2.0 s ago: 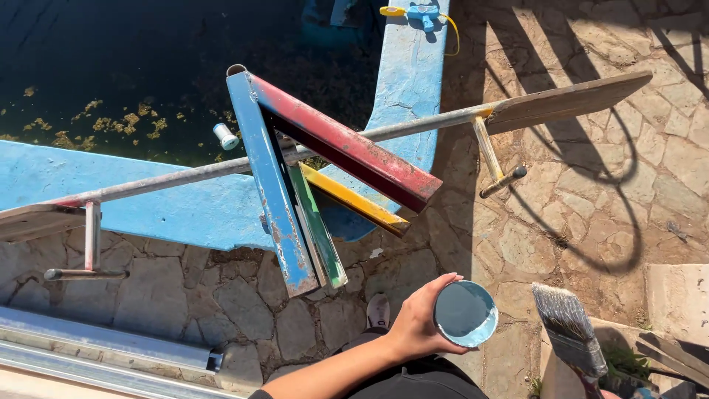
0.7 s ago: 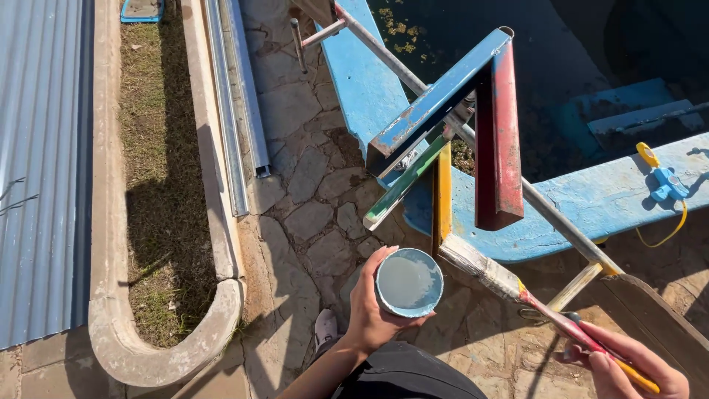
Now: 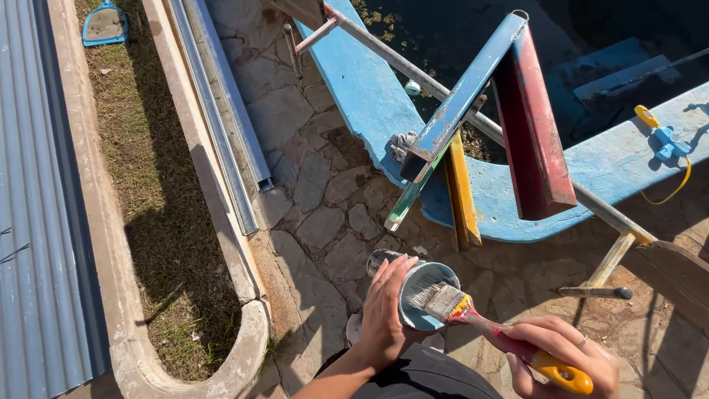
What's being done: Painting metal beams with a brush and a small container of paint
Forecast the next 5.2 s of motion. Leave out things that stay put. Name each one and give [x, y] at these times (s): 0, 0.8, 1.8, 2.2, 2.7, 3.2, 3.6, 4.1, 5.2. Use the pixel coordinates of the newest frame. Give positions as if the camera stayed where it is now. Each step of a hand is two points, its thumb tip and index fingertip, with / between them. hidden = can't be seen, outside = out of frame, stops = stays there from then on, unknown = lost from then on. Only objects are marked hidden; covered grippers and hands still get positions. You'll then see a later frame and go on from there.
paint cup with dark printed sides: [423, 293] [379, 301] [383, 312] [370, 302] [382, 274] [415, 198] [393, 146] [354, 140] [325, 164]
paintbrush with red and yellow handle: [487, 326] [442, 322] [455, 322] [414, 317] [457, 304] [488, 214] [547, 139] [516, 78] [497, 79]
left hand: [429, 309]/[406, 268] [394, 328]/[363, 276] [395, 343]/[368, 278] [390, 334]/[352, 271] [401, 309]/[358, 237] [435, 228]/[391, 167] [413, 168]/[361, 122] [363, 161]/[327, 111] [303, 131]/[293, 135]
right hand: [513, 346]/[508, 331] [483, 325]/[472, 324] [512, 321]/[497, 330] [439, 331]/[434, 315] [509, 320]/[490, 310] [540, 208]/[524, 214] [600, 145]/[585, 151] [513, 92]/[514, 86] [495, 72]/[498, 72]

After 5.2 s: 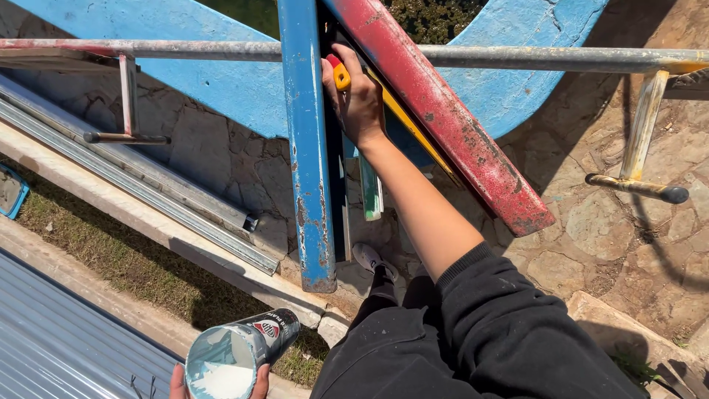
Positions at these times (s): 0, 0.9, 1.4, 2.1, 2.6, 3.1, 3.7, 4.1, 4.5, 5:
paint cup with dark printed sides: [238, 352] [245, 342] [249, 343] [258, 345] [255, 342] [261, 342] [272, 349] [273, 369] [269, 369] [276, 384]
paintbrush with red and yellow handle: [336, 67] [341, 75] [334, 73] [346, 112] [352, 129] [369, 240] [367, 261] [368, 203] [376, 276] [378, 279]
left hand: [181, 370]/[180, 365] [267, 360]/[184, 352] [278, 351]/[199, 340] [285, 358]/[199, 353] [284, 352]/[192, 352] [292, 351]/[201, 353] [304, 353]/[217, 360] [302, 373]/[219, 384] [295, 373]/[216, 384] [303, 386]/outside
right hand: [324, 65]/[330, 49] [329, 73]/[333, 46] [326, 72]/[327, 49] [337, 112]/[337, 89] [356, 156]/[355, 134] [378, 254]/[369, 238] [373, 279]/[367, 265] [359, 201]/[354, 200] [369, 279]/[372, 273] [378, 280]/[377, 274]

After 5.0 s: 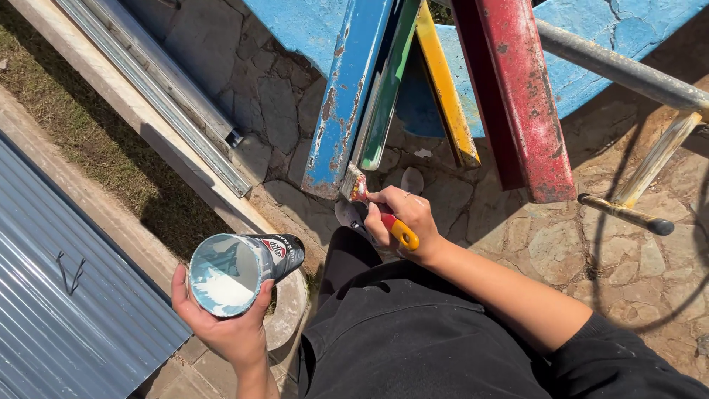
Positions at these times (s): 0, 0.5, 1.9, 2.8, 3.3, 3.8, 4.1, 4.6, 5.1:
paint cup with dark printed sides: [241, 270] [212, 319] [204, 375] [211, 390] [210, 395] [213, 389] [227, 384] [237, 378] [239, 383]
paintbrush with red and yellow handle: [374, 207] [362, 230] [377, 159] [365, 202] [364, 214] [393, 101] [393, 98] [395, 89] [337, 220]
left hand: [269, 281]/[183, 270] [243, 326]/[155, 322] [233, 373]/[168, 380] [240, 386]/[177, 397] [239, 390]/outside [242, 386]/[180, 396] [254, 378]/[193, 393] [266, 373]/[204, 389] [266, 377]/[205, 394]
right hand: [374, 208]/[375, 202] [361, 229]/[359, 223] [378, 157]/[379, 160] [365, 198]/[369, 199] [357, 209]/[363, 216] [389, 89]/[389, 103] [386, 79]/[395, 96] [387, 73]/[395, 79] [330, 228]/[341, 229]

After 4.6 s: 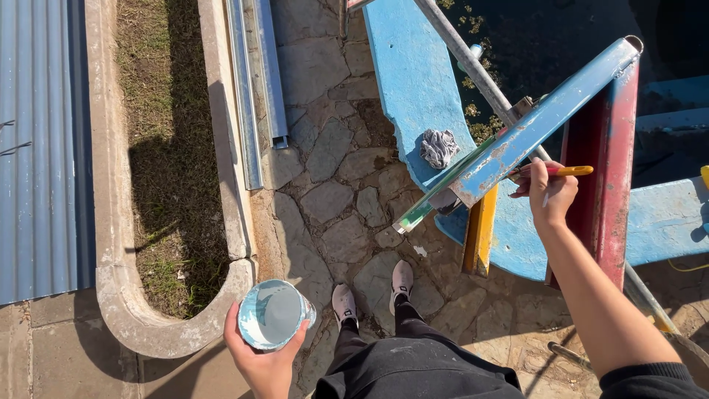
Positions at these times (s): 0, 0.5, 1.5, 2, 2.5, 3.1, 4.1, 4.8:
paint cup with dark printed sides: [275, 314] [271, 320] [241, 327] [240, 321] [246, 316] [262, 315] [307, 287] [334, 261]
paintbrush with red and yellow handle: [530, 172] [449, 228] [459, 223] [535, 182] [493, 233] [506, 237] [518, 206] [536, 221]
left hand: [304, 324]/[236, 306] [299, 329]/[230, 312] [270, 339]/[205, 315] [267, 334]/[203, 309] [272, 328]/[204, 306] [286, 330]/[221, 299] [325, 306]/[270, 265] [349, 284]/[300, 233]
right hand: [535, 159]/[532, 166] [435, 232]/[447, 236] [439, 218]/[462, 227] [540, 174]/[531, 180] [497, 224]/[492, 227] [507, 226]/[499, 223] [520, 198]/[512, 201] [542, 216]/[525, 215]

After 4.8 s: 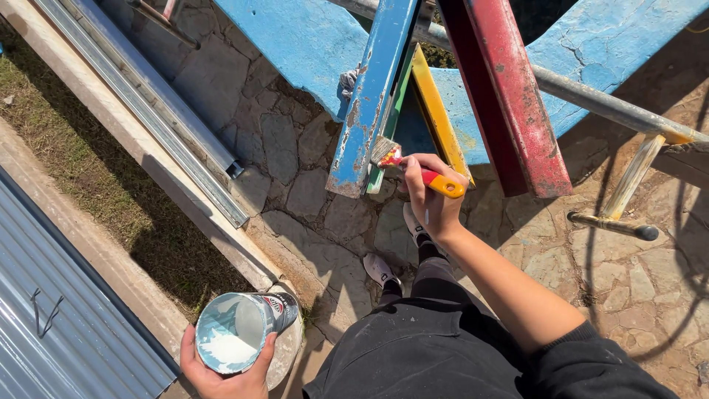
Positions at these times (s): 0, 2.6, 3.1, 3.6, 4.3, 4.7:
paint cup with dark printed sides: [243, 328] hidden [255, 329] [219, 384] outside outside
paintbrush with red and yellow handle: [412, 166] [417, 47] [364, 237] [321, 296] outside [266, 395]
right hand: [411, 161]/[402, 163] [406, 44]/[410, 39] [355, 244]/[362, 241] unknown

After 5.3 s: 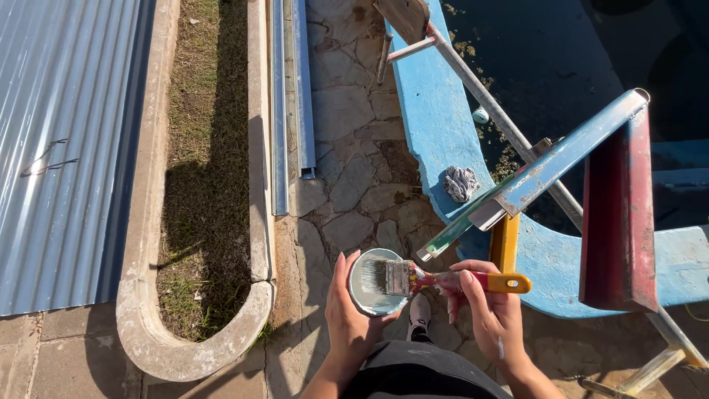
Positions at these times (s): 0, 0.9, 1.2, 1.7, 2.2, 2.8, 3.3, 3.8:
paint cup with dark printed sides: [380, 282] [460, 235] [433, 227] [384, 258] [396, 261] [396, 265] [397, 266] [393, 271]
paintbrush with red and yellow handle: [441, 280] [584, 260] [643, 196] [613, 151] [604, 157] [607, 158] [595, 165] [584, 176]
left hand: [403, 304]/[342, 258] [479, 263]/[428, 200] [455, 252]/[400, 200] [412, 273]/[348, 243] [423, 278]/[361, 246] [422, 280]/[361, 247] [423, 284]/[364, 246] [420, 289]/[360, 252]
right hand: [464, 275]/[450, 272] [628, 268]/[609, 269] [672, 195]/[659, 195] [617, 143]/[616, 148] [606, 148]/[607, 154] [604, 147]/[601, 153] [593, 153]/[593, 161] [582, 166]/[583, 174]

